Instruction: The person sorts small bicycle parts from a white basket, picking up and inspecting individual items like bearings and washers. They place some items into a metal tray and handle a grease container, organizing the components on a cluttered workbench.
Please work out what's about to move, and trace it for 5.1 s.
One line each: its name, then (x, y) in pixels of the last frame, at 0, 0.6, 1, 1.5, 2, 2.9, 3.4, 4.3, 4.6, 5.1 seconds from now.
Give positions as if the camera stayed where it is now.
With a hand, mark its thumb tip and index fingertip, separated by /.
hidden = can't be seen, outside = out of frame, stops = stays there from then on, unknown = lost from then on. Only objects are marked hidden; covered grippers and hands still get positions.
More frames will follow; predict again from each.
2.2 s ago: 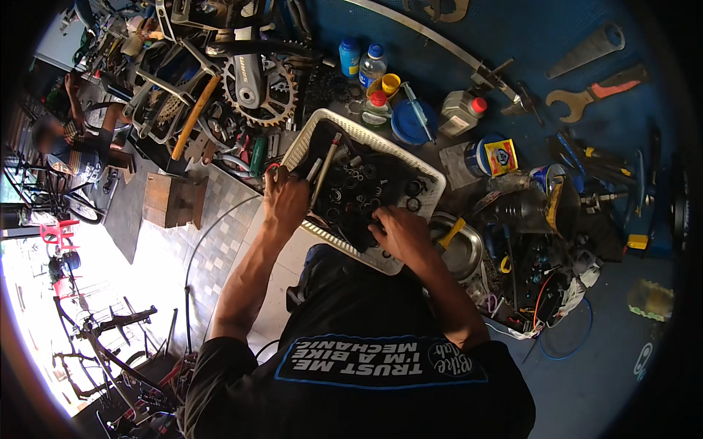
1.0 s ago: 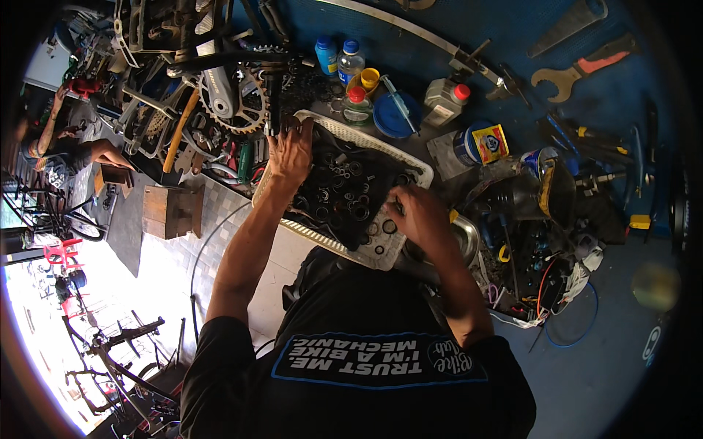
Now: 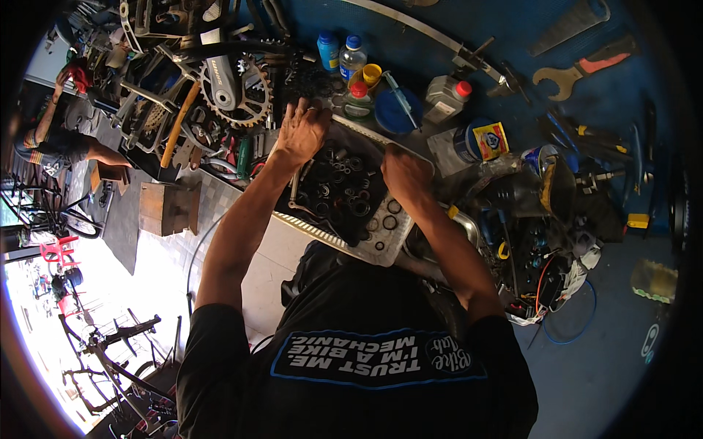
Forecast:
small black bearing cup: hidden hidden hidden hidden hidden hidden hidden (406, 173) (393, 181) (381, 195)
black cloth liner: (339, 187) (335, 185) (333, 182) (331, 181) (334, 185) (338, 180) (331, 171) stops
left hand: (325, 123)/(324, 116) (309, 142)/(311, 136) (305, 172)/(304, 164) (325, 215)/(322, 206) (310, 156)/(308, 151) (315, 175)/(318, 162) (306, 188)/(306, 178) (363, 204)/(352, 192) (353, 192)/(352, 183) (326, 195)/(335, 179)
right hand: (388, 165)/(392, 158) (351, 182)/(358, 174) (376, 164)/(386, 156) (373, 174)/(381, 165) (388, 166)/(390, 158) (380, 175)/(378, 168) (378, 175)/(378, 168) (400, 183)/(398, 158) (396, 196)/(392, 166) (374, 218)/(389, 183)

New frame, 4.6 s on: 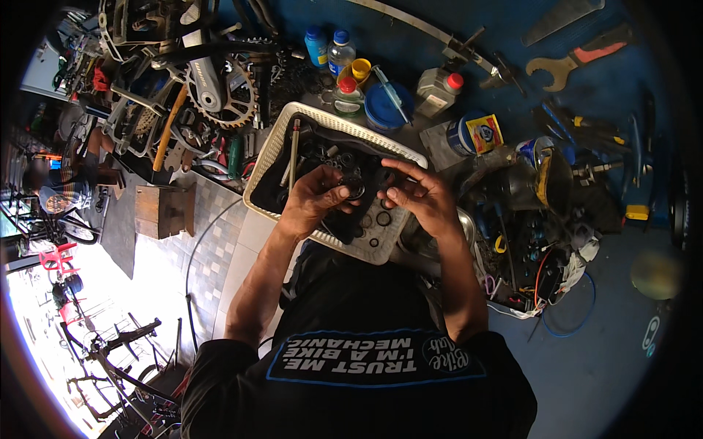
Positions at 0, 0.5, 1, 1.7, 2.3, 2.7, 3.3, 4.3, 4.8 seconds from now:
caged ball bearing ring: (351, 189) (337, 186) (337, 187) (339, 186) (337, 187) (337, 188) (337, 189) (357, 223) (373, 228)
small black bearing cup: (386, 178) (373, 192) (375, 193) (371, 190) (369, 193) (368, 195) (368, 196) (365, 223) (381, 228)
left hand: (345, 189)/(344, 180) (316, 194)/(326, 177) stops
right hand: (388, 193)/(384, 162) (366, 216)/(380, 180) (365, 217)/(385, 181) (362, 214)/(378, 177) (358, 215)/(374, 179) (358, 217)/(374, 181) (358, 217)/(371, 185) (363, 246)/(367, 210) (377, 247)/(385, 216)

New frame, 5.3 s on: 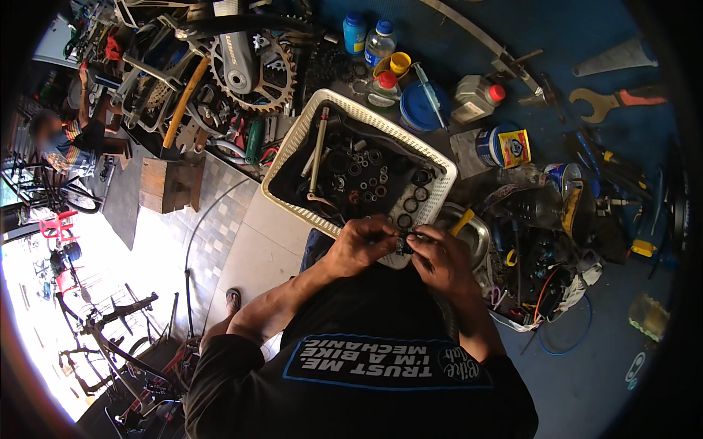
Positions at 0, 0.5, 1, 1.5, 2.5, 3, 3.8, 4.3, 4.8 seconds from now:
small black bearing cup: (406, 243) (408, 239) (404, 238) (403, 237) (401, 235) (402, 235) (371, 215) hidden hidden
left hand: (396, 245)/(397, 238) (398, 241)/(400, 235) (393, 238)/(394, 233) (392, 236)/(392, 232) (389, 235)/(390, 228) (390, 236)/(390, 229) (325, 180)/(326, 175) (326, 174)/(327, 170) (317, 174)/(318, 170)
right hand: (411, 253)/(411, 237) (410, 248)/(414, 230) (399, 251)/(410, 227) (401, 249)/(410, 227) (398, 253)/(407, 224) (400, 252)/(409, 223) (370, 223)/(377, 201) (421, 186)/(430, 162) (421, 183)/(427, 162)

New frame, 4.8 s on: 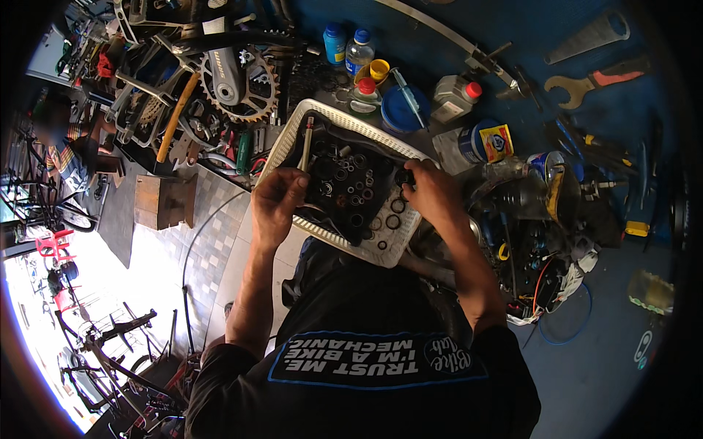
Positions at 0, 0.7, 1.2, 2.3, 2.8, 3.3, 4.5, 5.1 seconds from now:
caged ball bearing ring: hidden hidden hidden hidden hidden (335, 178) (361, 194) (343, 220)
black cylindrical freehub body: (404, 177) (410, 192) (428, 157) hidden hidden (401, 200) (370, 196) (370, 195)
left hand: (304, 180)/(305, 177) (329, 183)/(330, 178) (325, 187)/(325, 179) (286, 163)/(287, 147) (315, 150)/(315, 140) (312, 181)/(337, 168) (334, 187)/(349, 180) (335, 193)/(334, 183)
right hand: (407, 185)/(411, 164) (428, 195)/(403, 177) (421, 173)/(430, 149) (388, 186)/(399, 172) (403, 187)/(412, 183) (355, 217)/(367, 164) (357, 222)/(367, 169) (363, 221)/(372, 178)

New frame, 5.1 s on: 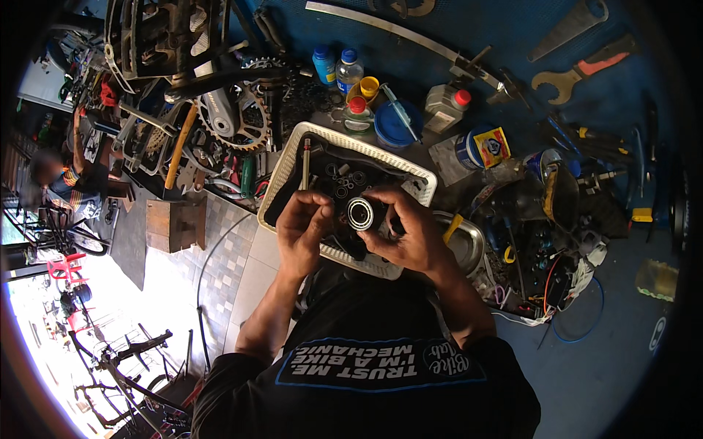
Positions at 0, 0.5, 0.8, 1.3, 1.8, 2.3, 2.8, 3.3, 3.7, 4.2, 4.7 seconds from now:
caged ball bearing ring: (343, 237) (336, 250) (335, 249) (332, 246) (336, 249) (340, 251) (341, 252) (348, 255) (354, 258) (361, 262) hidden
black cylindrical freehub body: (364, 213) (347, 250) (341, 254) (342, 247) (347, 244) (354, 252) (352, 253) (354, 249) (364, 260) (368, 261) (425, 212)
left hand: (333, 212)/(331, 203) (333, 250)/(334, 247) (330, 254)/(332, 249) (326, 249)/(327, 245) (332, 247)/(333, 246) (334, 251)/(334, 251) (334, 252)/(334, 250) (339, 253)/(342, 247) (349, 262)/(353, 255) (353, 262)/(356, 255) (308, 222)/(306, 213)
right hand: (361, 237)/(367, 195) (354, 265)/(347, 238) (345, 260)/(344, 260) (343, 266)/(340, 245) (348, 255)/(351, 240) (352, 267)/(353, 239) (353, 267)/(352, 241) (357, 262)/(360, 242) (369, 258)/(363, 259) (370, 272)/(368, 248) (431, 219)/(427, 211)

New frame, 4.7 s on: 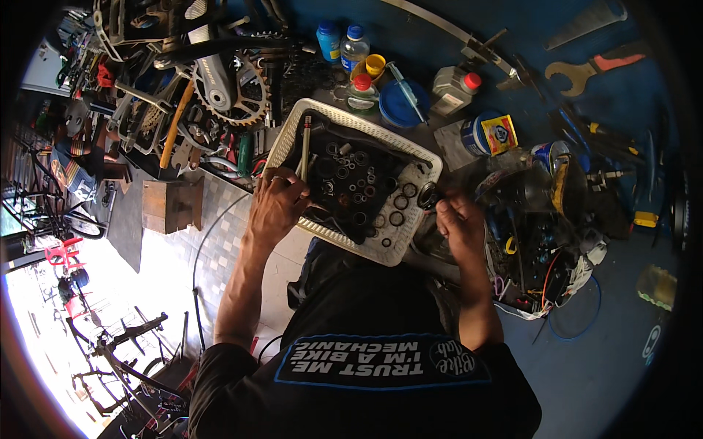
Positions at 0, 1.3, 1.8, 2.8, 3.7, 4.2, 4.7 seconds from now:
plastic bottle with dirty square funnel: (539, 188) (539, 188) (539, 188) (514, 166) (465, 78) (457, 81) (451, 84)
large blue-handled hex wrench: hidden (526, 232) (526, 232) (526, 232) (526, 232) (526, 232) (513, 217)
silver metal axle: hidden (413, 246) (449, 256) (501, 271) (514, 269) (515, 292) (515, 292)
left hand: (307, 202)/(305, 193) (356, 218)/(362, 191) (353, 195)/(348, 165) (506, 189)/(493, 144) (482, 121)/(456, 78) (472, 131)/(446, 87) (480, 234)/(494, 210)
right hand: (436, 204)/(431, 196) (399, 251)/(407, 230) (383, 254)/(392, 224) (502, 282)/(507, 271) (510, 269)/(515, 260) (520, 261)/(528, 250) (504, 241)/(510, 236)

